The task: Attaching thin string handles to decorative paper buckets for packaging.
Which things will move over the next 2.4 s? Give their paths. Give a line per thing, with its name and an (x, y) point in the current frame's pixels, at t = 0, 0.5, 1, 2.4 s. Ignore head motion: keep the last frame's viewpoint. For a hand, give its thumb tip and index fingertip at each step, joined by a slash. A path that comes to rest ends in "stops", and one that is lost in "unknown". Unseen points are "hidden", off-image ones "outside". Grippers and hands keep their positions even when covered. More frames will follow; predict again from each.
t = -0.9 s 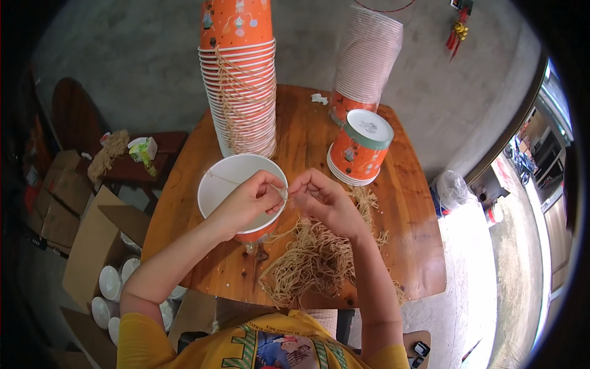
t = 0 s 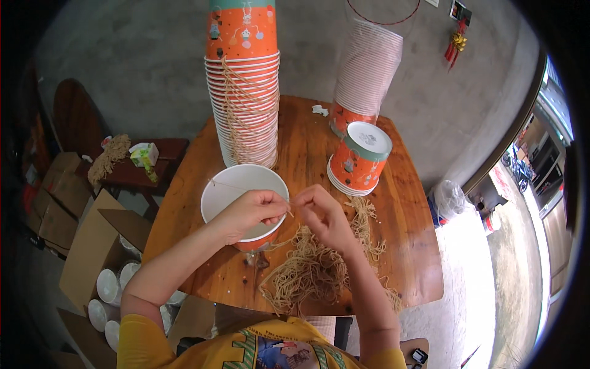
left hand: (286, 208)/(287, 213) (283, 207)/(285, 210) (278, 211)/(282, 210) (273, 218)/(277, 211)
right hand: (301, 210)/(299, 206) (286, 222)/(287, 216) (291, 223)/(290, 214) (284, 219)/(287, 217)

